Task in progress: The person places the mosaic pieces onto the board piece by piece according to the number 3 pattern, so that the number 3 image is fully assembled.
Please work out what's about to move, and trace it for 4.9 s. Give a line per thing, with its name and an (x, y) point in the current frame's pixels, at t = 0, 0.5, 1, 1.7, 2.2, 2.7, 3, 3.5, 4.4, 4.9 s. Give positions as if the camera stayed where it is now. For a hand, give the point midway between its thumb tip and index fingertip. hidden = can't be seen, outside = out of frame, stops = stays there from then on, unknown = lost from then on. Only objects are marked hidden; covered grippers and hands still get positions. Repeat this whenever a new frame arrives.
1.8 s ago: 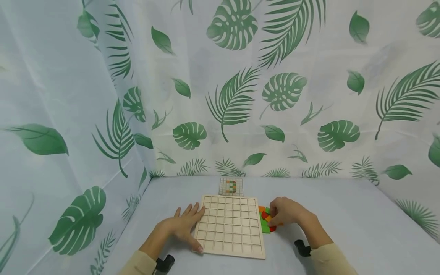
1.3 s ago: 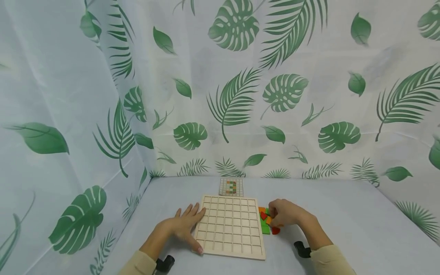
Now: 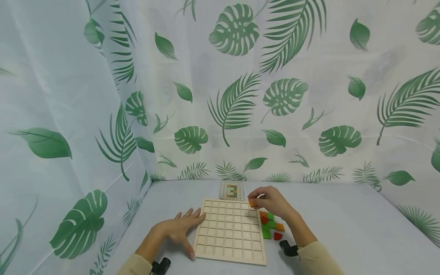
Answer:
orange square tile: (252, 204) (240, 203) (231, 206) (227, 205) (223, 209) stops
right hand: (256, 199) (243, 199) (236, 201) (232, 205) (229, 210) (228, 212) (228, 211) (228, 210) (255, 193) (264, 199)

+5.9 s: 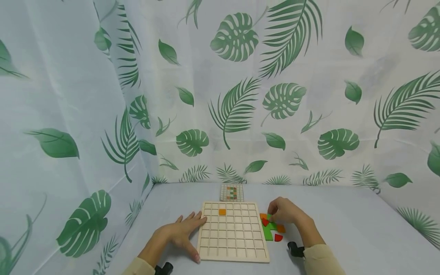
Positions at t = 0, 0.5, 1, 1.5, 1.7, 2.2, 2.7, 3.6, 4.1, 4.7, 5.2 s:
green square tile: (269, 217) (268, 207) (261, 204) (248, 204) (240, 204) (232, 206) (230, 210) stops
right hand: (276, 218) (272, 205) (266, 204) (253, 204) (245, 203) (237, 205) (234, 211) (234, 213) (235, 213) (241, 202) (251, 201)

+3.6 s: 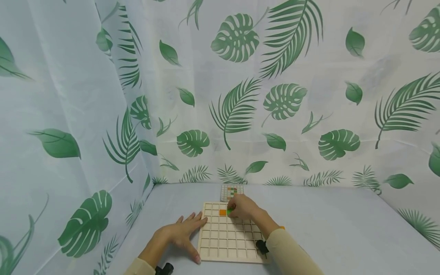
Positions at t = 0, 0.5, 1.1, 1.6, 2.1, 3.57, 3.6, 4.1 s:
right hand: (235, 213) (235, 214) (242, 202) (252, 201) (258, 205) (270, 222) stops

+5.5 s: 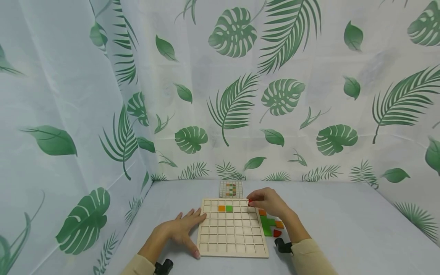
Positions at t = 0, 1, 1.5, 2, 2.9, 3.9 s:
red quarter-circle tile: (251, 203) (238, 199) (237, 204) (236, 207) stops
right hand: (255, 200) (244, 197) (243, 201) (242, 205) stops

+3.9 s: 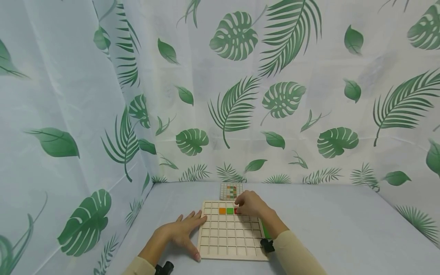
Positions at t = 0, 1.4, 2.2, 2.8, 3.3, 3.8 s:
green square tile: (272, 225) (272, 225) (272, 225) (272, 224) (272, 223) (270, 214)
right hand: (243, 207) (261, 202) (270, 213) (278, 222) (279, 224) (274, 211)

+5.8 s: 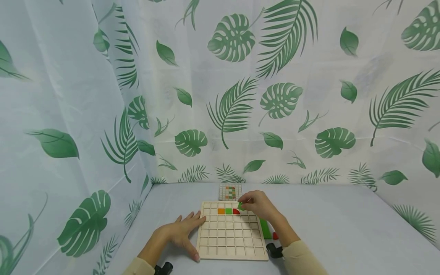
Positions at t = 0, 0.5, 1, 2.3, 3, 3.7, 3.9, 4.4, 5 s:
green square tile: (241, 206) (237, 208) (236, 212) (236, 217) stops
right hand: (247, 204) (243, 205) (242, 210) (243, 218) (243, 218) (244, 215) (245, 209) (249, 207) (258, 206)

